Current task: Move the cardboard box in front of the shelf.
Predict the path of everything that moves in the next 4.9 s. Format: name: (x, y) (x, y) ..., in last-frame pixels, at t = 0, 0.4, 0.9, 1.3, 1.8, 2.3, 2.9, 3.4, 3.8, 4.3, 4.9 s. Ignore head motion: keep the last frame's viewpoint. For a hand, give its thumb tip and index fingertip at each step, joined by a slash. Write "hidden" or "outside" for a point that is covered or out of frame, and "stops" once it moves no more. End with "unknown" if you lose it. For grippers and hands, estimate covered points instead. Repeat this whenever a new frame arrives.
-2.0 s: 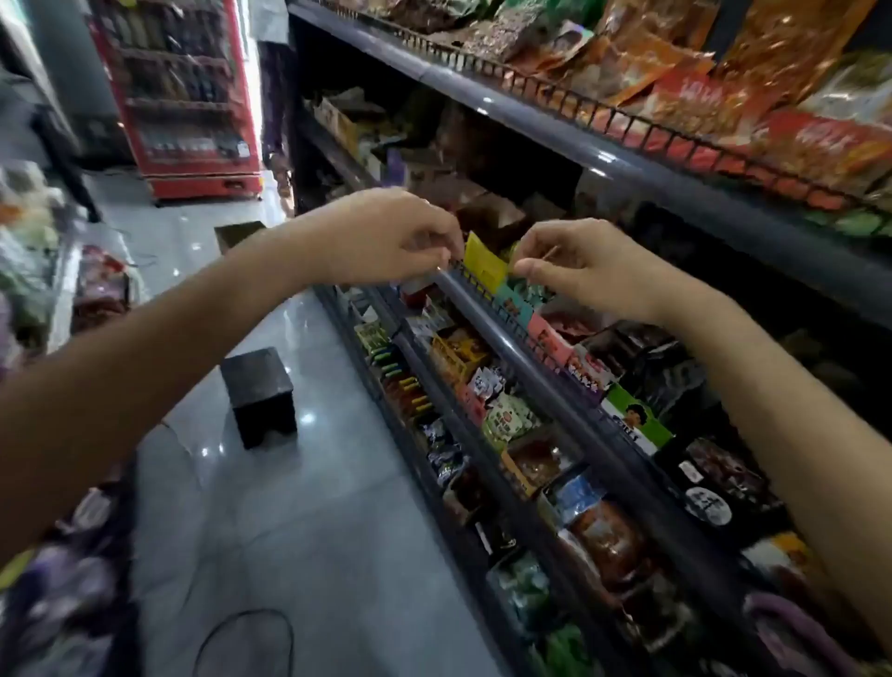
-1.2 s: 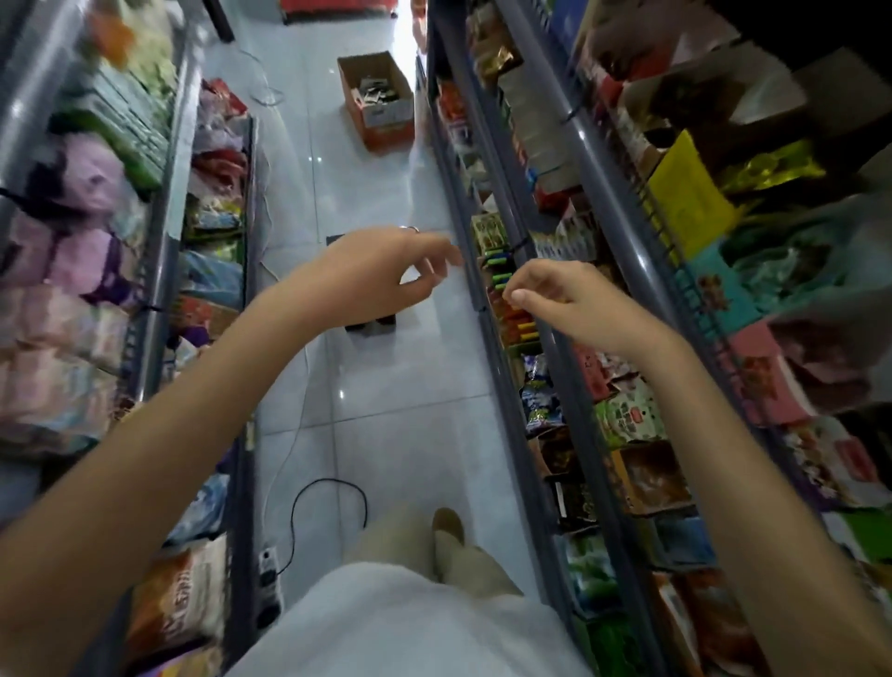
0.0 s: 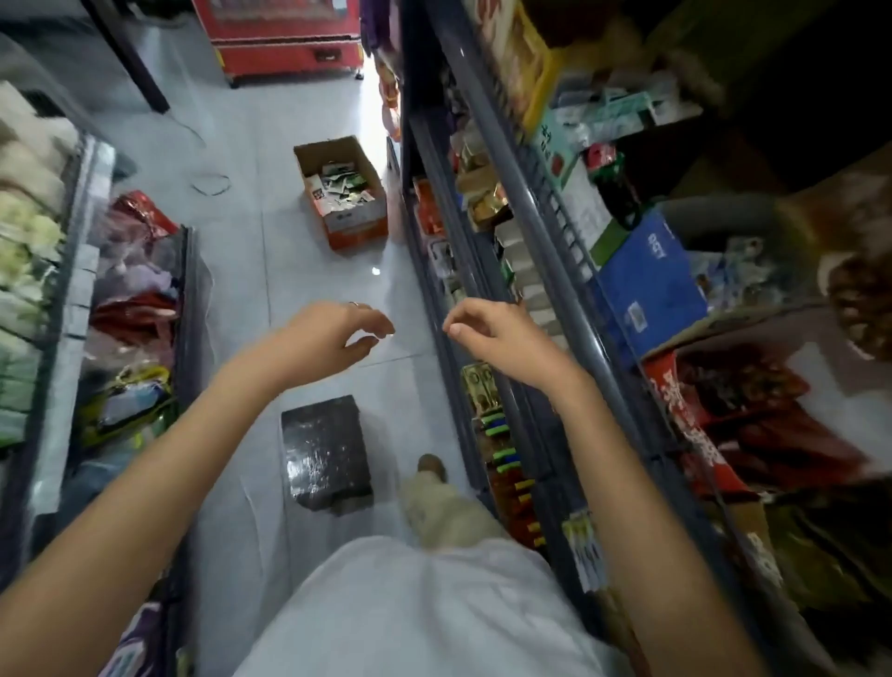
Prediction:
open cardboard box of snacks: (340, 193) (340, 193) (340, 193) (340, 193) (340, 193) (340, 193) (345, 194) (356, 220) (339, 200) (306, 165) (342, 230)
left hand: (373, 337)/(395, 328) (347, 192)/(363, 190) (255, 67)/(270, 69) outside outside outside (307, 131)/(309, 131) (310, 144)/(313, 148) (279, 112)/(284, 117) (231, 44)/(237, 50) (267, 95)/(270, 105)
right hand: (451, 325)/(443, 329) (401, 177)/(396, 185) (329, 66)/(327, 76) (310, 23)/(305, 29) outside (322, 65)/(320, 70) (345, 190)/(359, 202) (361, 208)/(364, 216) (358, 175)/(361, 183) (316, 125)/(321, 136) (356, 209)/(358, 225)

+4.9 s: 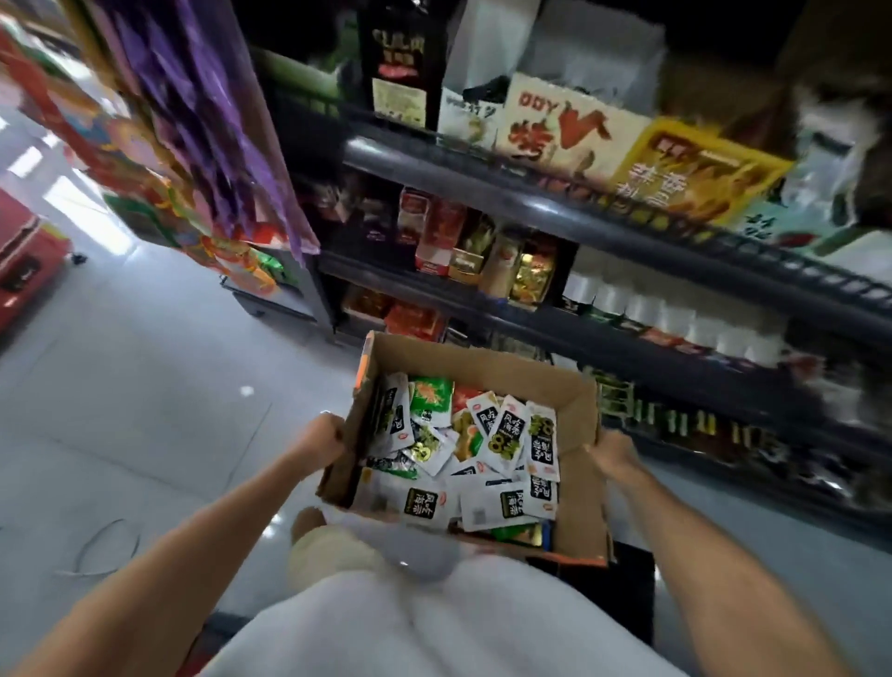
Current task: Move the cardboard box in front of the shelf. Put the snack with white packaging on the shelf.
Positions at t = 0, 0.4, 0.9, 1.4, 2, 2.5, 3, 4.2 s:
open cardboard box of snacks: (470, 444) (553, 431) (569, 416) (594, 411) (647, 456) (634, 474) (611, 481) (575, 479)
left hand: (334, 444)/(343, 448) (444, 429)/(446, 439) (472, 388)/(476, 400) (514, 397)/(516, 404) (573, 446)/(573, 453) (555, 436)/(557, 439) (538, 457)/(538, 459) (545, 432)/(531, 420)
right hand: (587, 437)/(591, 443) (690, 431)/(689, 438) (704, 423)/(701, 430) (711, 408)/(708, 417) (740, 443)/(733, 443) (729, 481)/(725, 481) (693, 483)/(692, 484) (621, 461)/(635, 445)

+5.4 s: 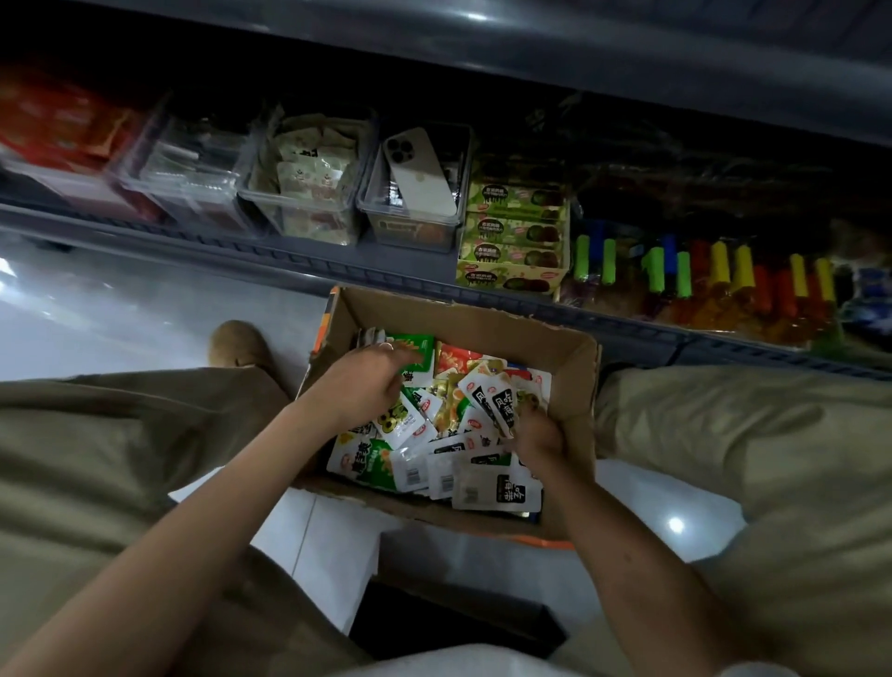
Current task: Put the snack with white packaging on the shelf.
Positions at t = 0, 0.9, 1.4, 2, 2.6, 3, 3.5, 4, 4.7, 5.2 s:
white seaweed snack packet: hidden (415, 339) (404, 342) (375, 204) outside hidden outside outside hidden hidden
white seaweed snack packet: (503, 408) (487, 397) (491, 410) (418, 173) outside hidden outside outside outside outside
left hand: (400, 366)/(426, 342) (421, 355)/(410, 339) (407, 358)/(394, 338) (411, 227)/(393, 204) outside outside outside outside outside outside
right hand: (508, 442)/(527, 408) (495, 411)/(494, 384) (502, 426)/(503, 418) (415, 234)/(436, 187) outside unknown

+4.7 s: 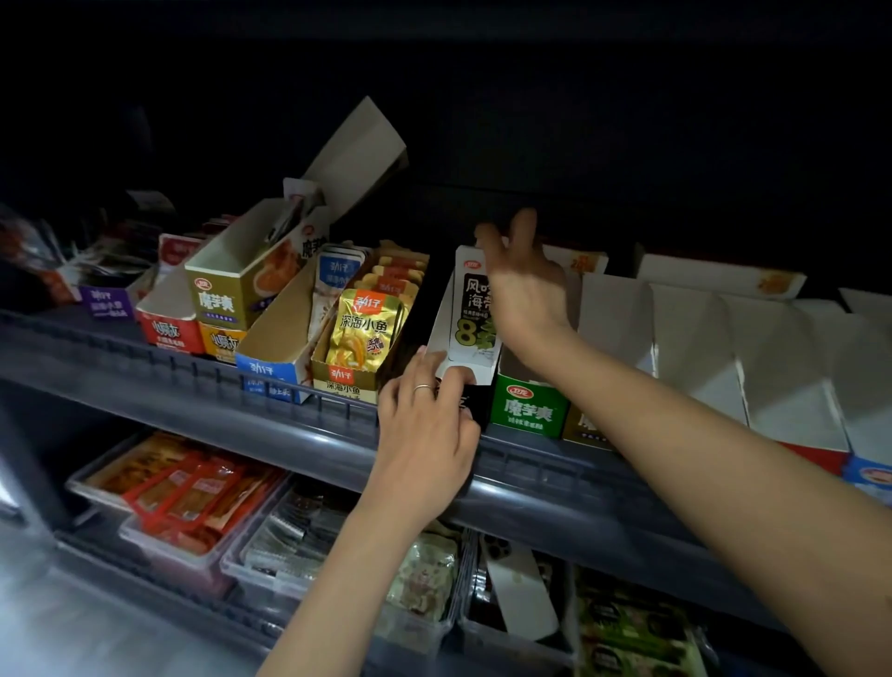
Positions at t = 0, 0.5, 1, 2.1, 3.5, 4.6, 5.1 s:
left hand: (459, 408)/(464, 387) (457, 411)/(456, 391) (446, 410)/(440, 404) outside outside outside outside
right hand: (518, 274)/(499, 227) (465, 344)/(468, 294) (459, 341)/(469, 296) outside outside outside outside

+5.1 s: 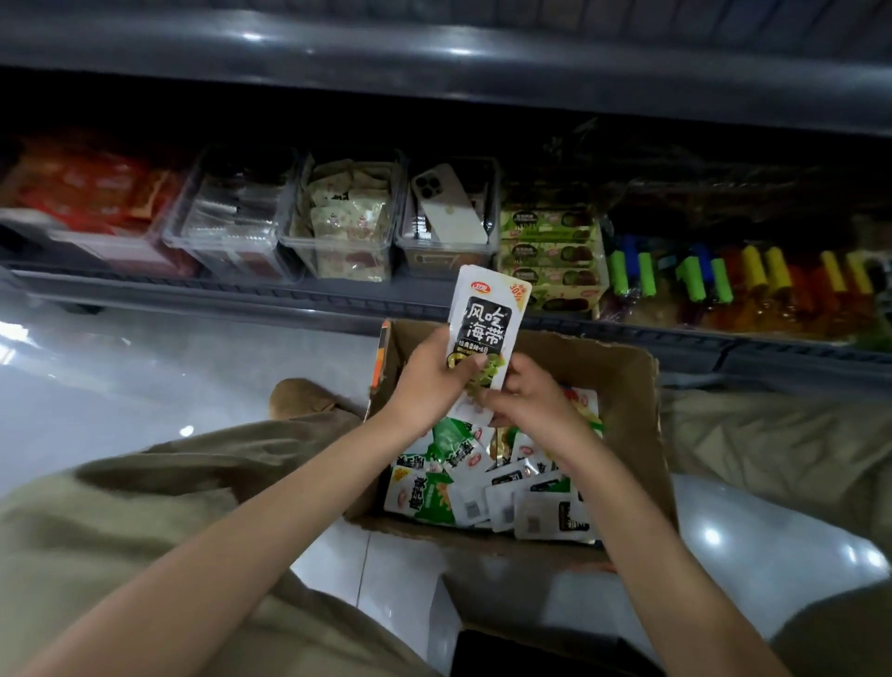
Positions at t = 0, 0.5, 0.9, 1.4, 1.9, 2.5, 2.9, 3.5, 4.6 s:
white seaweed snack packet: (477, 339) (537, 206) (457, 6) hidden hidden hidden hidden hidden hidden
white seaweed snack packet: (484, 339) (537, 204) outside outside outside outside outside outside hidden
white seaweed snack packet: (513, 496) (513, 496) hidden hidden hidden hidden hidden hidden (527, 482)
left hand: (482, 355)/(480, 337) (510, 252)/(499, 104) (453, 62)/outside outside (263, 48)/outside outside outside (254, 8)/outside (445, 360)/(463, 355)
right hand: (473, 387)/(477, 359) (532, 211)/(548, 205) outside outside outside outside outside outside (555, 490)/(534, 460)

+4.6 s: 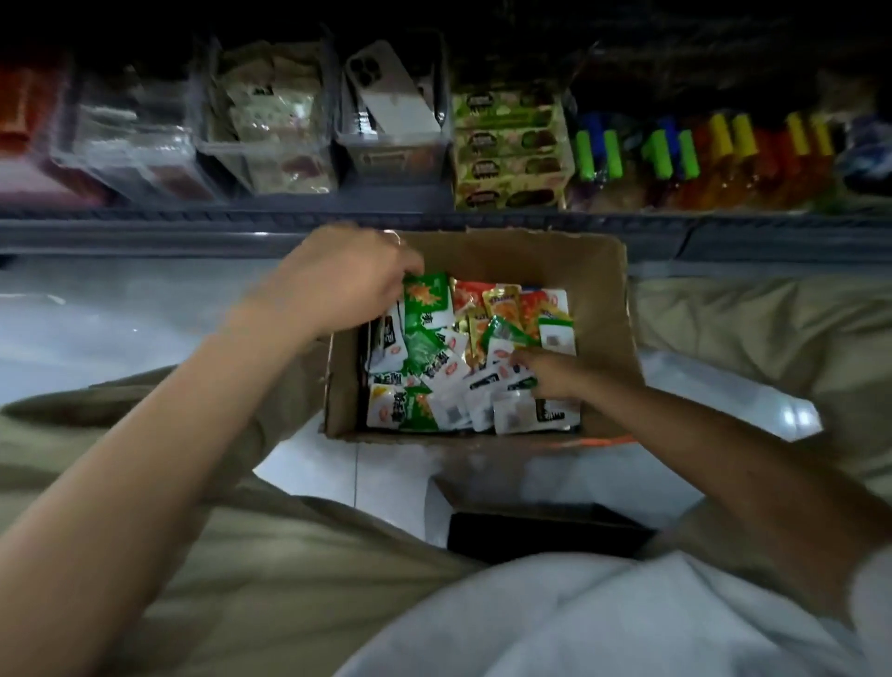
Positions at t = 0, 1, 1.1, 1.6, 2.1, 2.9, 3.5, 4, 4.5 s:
white seaweed snack packet: (505, 380) (464, 328) (443, 329) (429, 316) (423, 324) (413, 256) hidden hidden hidden
white seaweed snack packet: (535, 412) (535, 412) (535, 412) (543, 415) (524, 385) (453, 295) outside hidden hidden
left hand: (407, 259)/(426, 254) (467, 350)/(447, 275) (451, 349)/(431, 261) (439, 336)/(446, 295) (425, 336)/(447, 316) (445, 307)/(439, 267) (379, 55)/outside outside outside
right hand: (532, 387)/(510, 363) (497, 314)/(477, 293) (509, 310)/(500, 273) (549, 417)/(528, 394) (530, 369)/(510, 366) (491, 312)/(453, 300) outside unknown

